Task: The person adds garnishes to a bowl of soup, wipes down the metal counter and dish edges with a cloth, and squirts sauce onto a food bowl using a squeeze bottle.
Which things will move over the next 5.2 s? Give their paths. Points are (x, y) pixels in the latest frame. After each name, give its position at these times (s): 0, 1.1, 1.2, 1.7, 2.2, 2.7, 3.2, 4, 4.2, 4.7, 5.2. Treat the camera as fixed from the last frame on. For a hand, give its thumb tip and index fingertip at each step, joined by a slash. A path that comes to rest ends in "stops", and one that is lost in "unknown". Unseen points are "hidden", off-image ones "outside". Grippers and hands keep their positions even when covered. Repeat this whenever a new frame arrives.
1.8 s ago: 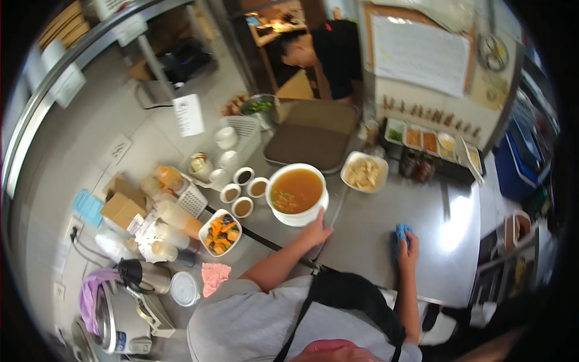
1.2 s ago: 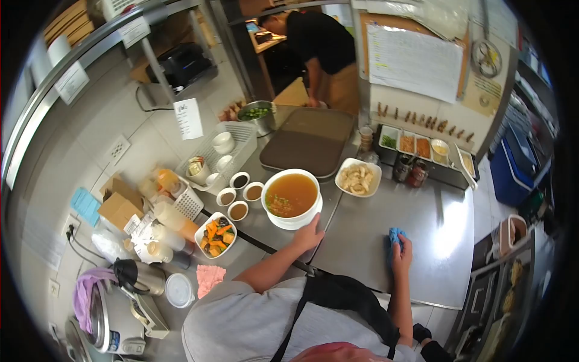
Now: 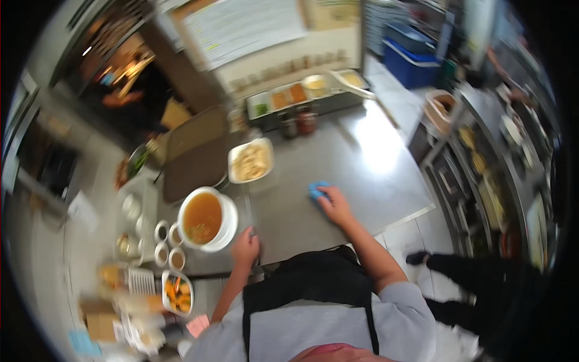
blue cloth: (318, 190) (316, 192) (315, 193) (315, 195) (315, 197) (278, 190) (268, 195) (271, 189) (269, 191) (258, 212) (285, 228)
white bowl of carrots, tofu and mushrooms: (177, 292) (177, 292) (177, 292) (177, 292) (177, 292) (177, 292) (177, 292) (182, 309) (182, 310) (182, 310) (183, 305)
white bowl of pale food slices: (251, 161) (251, 161) (251, 161) (251, 161) (251, 161) (250, 161) (249, 162) (253, 159) (250, 163) (237, 179) (240, 177)
left hand: (255, 238)/(249, 228) (255, 236)/(253, 230) (252, 238)/(251, 232) (252, 239)/(248, 231) (255, 246)/(251, 238) (215, 293)/(210, 289) (183, 312)/(184, 307) (193, 326)/(192, 322) (192, 327)/(191, 321) (183, 326)/(194, 318) (161, 286)/(153, 282)
right hand: (321, 198)/(320, 189) (321, 198)/(319, 187) (320, 199)/(318, 190) (321, 199)/(319, 190) (320, 198)/(317, 189) (270, 171)/(268, 178) (260, 179)/(258, 182) (268, 172)/(266, 173) (264, 174)/(261, 176) (250, 192)/(253, 189) (278, 224)/(274, 216)

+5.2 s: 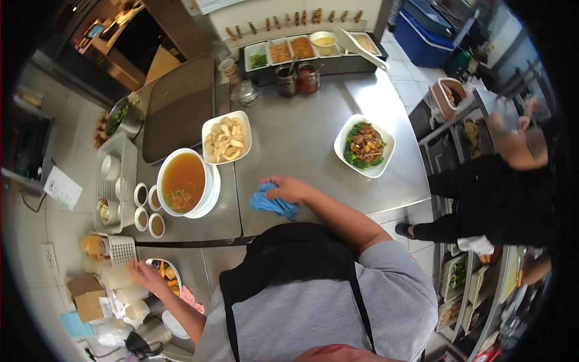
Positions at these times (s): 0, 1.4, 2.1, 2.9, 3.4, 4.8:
blue cloth: (273, 201) (393, 157) (379, 167) (371, 161) (360, 180) (366, 170)
white bowl of meat and broccoli: (365, 146) (333, 174) (316, 184) (311, 184) (312, 185) (312, 190)
left hand: (141, 262)/(133, 257) (294, 187)/(292, 183) (283, 158)/(286, 157) (289, 156)/(290, 154) (287, 156)/(289, 155) (282, 176)/(282, 182)
right hand: (266, 196)/(262, 186) (418, 156)/(416, 153) (354, 155)/(354, 151) (337, 164)/(331, 161) (347, 158)/(343, 156) (359, 180)/(351, 174)

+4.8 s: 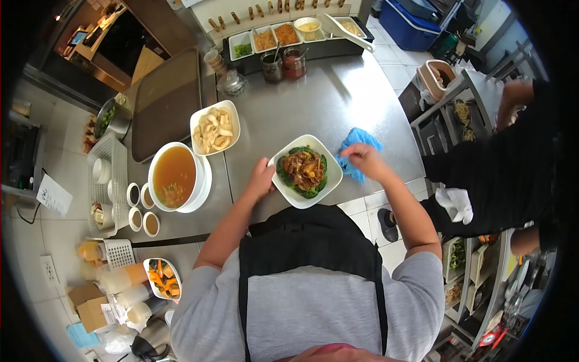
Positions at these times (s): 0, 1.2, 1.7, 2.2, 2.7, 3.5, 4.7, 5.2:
white bowl of meat and broccoli: (305, 171) (308, 170) (308, 170) (309, 172) (310, 172) (313, 173) (317, 171) (317, 170)
left hand: (273, 162)/(274, 169) (291, 140)/(290, 142) (284, 148)/(284, 152) (282, 154)/(280, 158) (305, 139)/(305, 139) (294, 143)/(293, 148) (291, 155)/(290, 157) (289, 160)/(289, 161)
right hand: (352, 161)/(344, 155) (339, 160)/(337, 159) (352, 149)/(342, 146) (355, 152)/(345, 146) (346, 163)/(340, 162) (331, 150)/(329, 149) (353, 151)/(342, 147) (351, 156)/(345, 159)

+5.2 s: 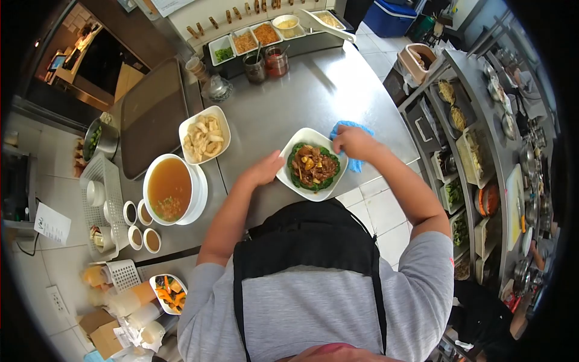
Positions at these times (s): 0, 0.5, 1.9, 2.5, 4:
blue cloth: (351, 142) (359, 144) (350, 146) (358, 141) (336, 164)
white bowl of meat and broccoli: (312, 165) (311, 164) (312, 165) (312, 165) (299, 166)
left hand: (283, 158)/(282, 159) (296, 134)/(294, 131) (281, 154)/(280, 156) (281, 151)/(282, 157) (274, 190)/(267, 165)
right hand: (344, 146)/(339, 150) (335, 143)/(329, 144) (354, 135)/(349, 135) (337, 142)/(330, 144) (332, 147)/(329, 137)

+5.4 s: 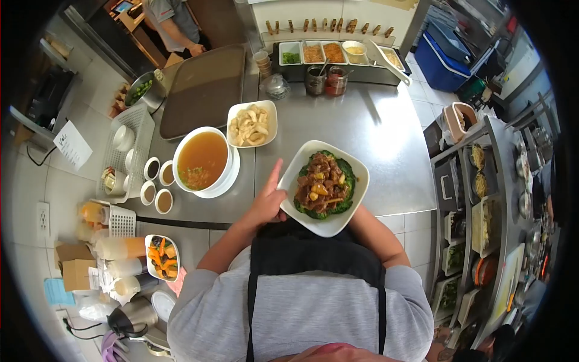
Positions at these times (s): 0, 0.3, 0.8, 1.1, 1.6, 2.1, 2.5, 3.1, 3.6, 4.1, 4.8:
blue cloth: hidden (341, 184) (353, 165) (351, 168) (351, 164) (353, 178) (356, 193) (350, 198) (346, 177) stops
white bowl of meat and broccoli: (324, 187) (286, 179) (261, 173) stops
squeeze bottle of clear liquid: (126, 268) (126, 268) (126, 268) (126, 268) (126, 268) (126, 268) (126, 268) (104, 274) (204, 224) (208, 195) (186, 227)
left hand: (284, 196)/(282, 167) (256, 195)/(254, 171) (240, 193)/(235, 176) (234, 191)/(231, 185) (152, 266)/(143, 263) (133, 283)/(124, 297) (133, 279)/(121, 295) (116, 273)/(95, 278) (217, 225)/(209, 200) (219, 189)/(217, 174) (196, 228)/(165, 215)
right hand: (327, 168)/(311, 165) (338, 165)/(326, 162) (364, 148)/(358, 144) (360, 152)/(357, 147) (359, 149)/(354, 144) (363, 166)/(360, 161) (367, 180)/(365, 174) (360, 182)/(360, 174) (354, 160)/(351, 154) (350, 162)/(348, 156) (346, 158)/(342, 153)

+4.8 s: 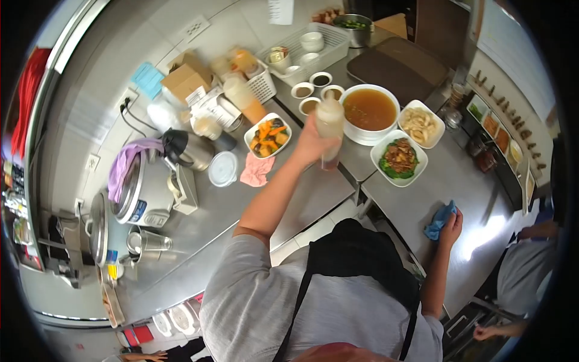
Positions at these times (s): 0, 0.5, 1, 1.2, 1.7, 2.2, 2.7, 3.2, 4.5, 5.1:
blue cloth: (440, 221) (442, 224) (433, 229) (433, 228) (442, 211) (445, 164) (450, 150) (444, 177) (247, 179) (245, 174)
squeeze bottle of clear liquid: (329, 132) (221, 111) (229, 112) stops
left hand: (338, 140)/(324, 110) (230, 110)/(209, 106) (238, 114)/(222, 113) (239, 136)/(223, 131) (256, 173)/(239, 165) (260, 174)/(246, 169) (282, 211)/(264, 205) (283, 258)/(269, 247) (198, 270)/(185, 270) (199, 268)/(186, 268)
right hand: (453, 213)/(453, 207) (451, 219)/(455, 216) (443, 221)/(447, 220) (443, 221)/(447, 220) (456, 204)/(458, 202) (444, 171)/(447, 159) (448, 157)/(449, 148) (445, 185)/(448, 178) (223, 173)/(216, 160) (220, 124)/(229, 106)

